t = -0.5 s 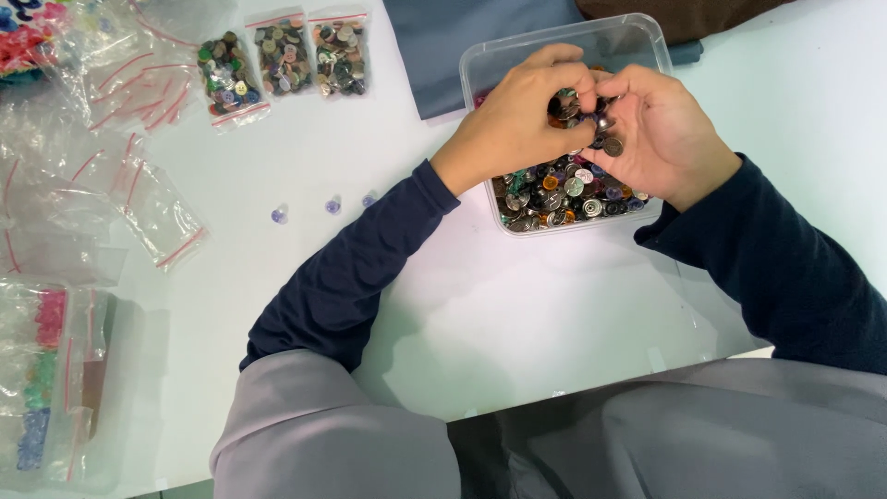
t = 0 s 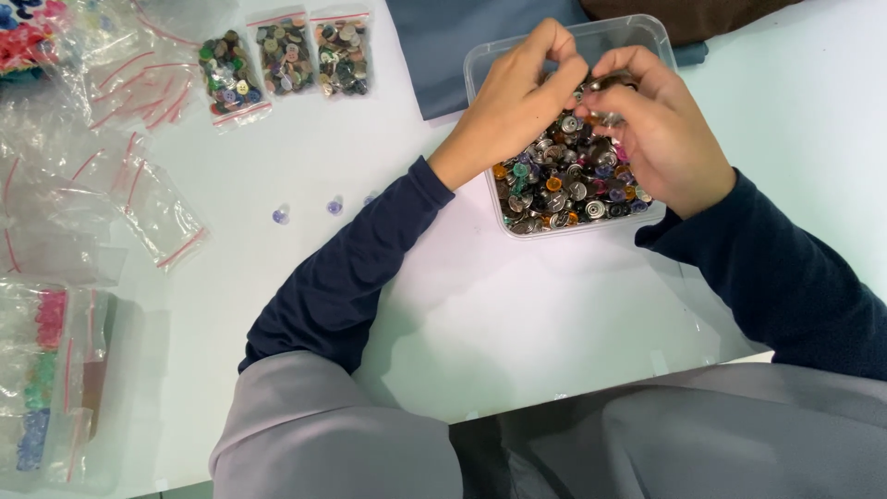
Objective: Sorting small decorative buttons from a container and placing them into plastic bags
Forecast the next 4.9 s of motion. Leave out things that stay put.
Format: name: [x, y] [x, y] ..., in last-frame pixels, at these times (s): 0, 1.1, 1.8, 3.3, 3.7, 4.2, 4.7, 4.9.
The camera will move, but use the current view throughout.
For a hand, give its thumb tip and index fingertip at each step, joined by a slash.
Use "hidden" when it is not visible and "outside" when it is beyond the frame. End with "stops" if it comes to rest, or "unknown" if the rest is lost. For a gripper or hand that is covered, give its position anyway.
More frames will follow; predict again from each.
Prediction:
translucent purple button: hidden hidden [583, 87] [424, 200] stops
left hand: [576, 64]/[565, 76] [598, 66]/[564, 102] [578, 95]/[587, 93] [370, 216]/[368, 177] [375, 215]/[375, 191] [372, 222]/[369, 188] [430, 170]/[421, 116] [522, 190]/[531, 132]
right hand: [590, 98]/[594, 78] [593, 161]/[571, 121] [582, 116]/[584, 131] [419, 214]/[403, 179] [421, 206]/[405, 183] [422, 209]/[403, 182] [514, 211]/[459, 133] [569, 169]/[570, 120]

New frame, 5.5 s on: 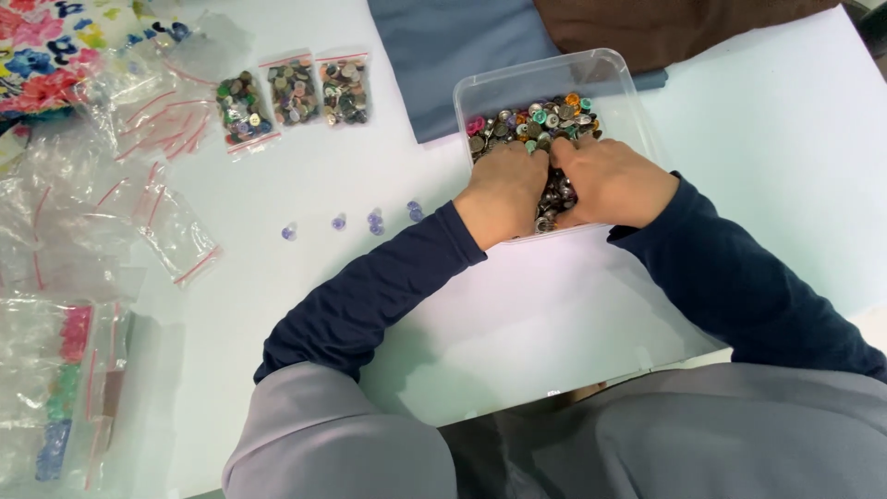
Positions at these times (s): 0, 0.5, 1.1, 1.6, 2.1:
handful of mixed colorful buttons: hidden [552, 171] [564, 131] [571, 134] [569, 124]
left hand: [518, 219]/[532, 168] [538, 222]/[535, 164] [543, 131]/[553, 121] [553, 133]/[546, 123] [557, 132]/[552, 108]
right hand: [549, 236]/[562, 164] [556, 204]/[557, 161] [566, 142]/[544, 115] [574, 100]/[547, 101] [580, 97]/[558, 97]

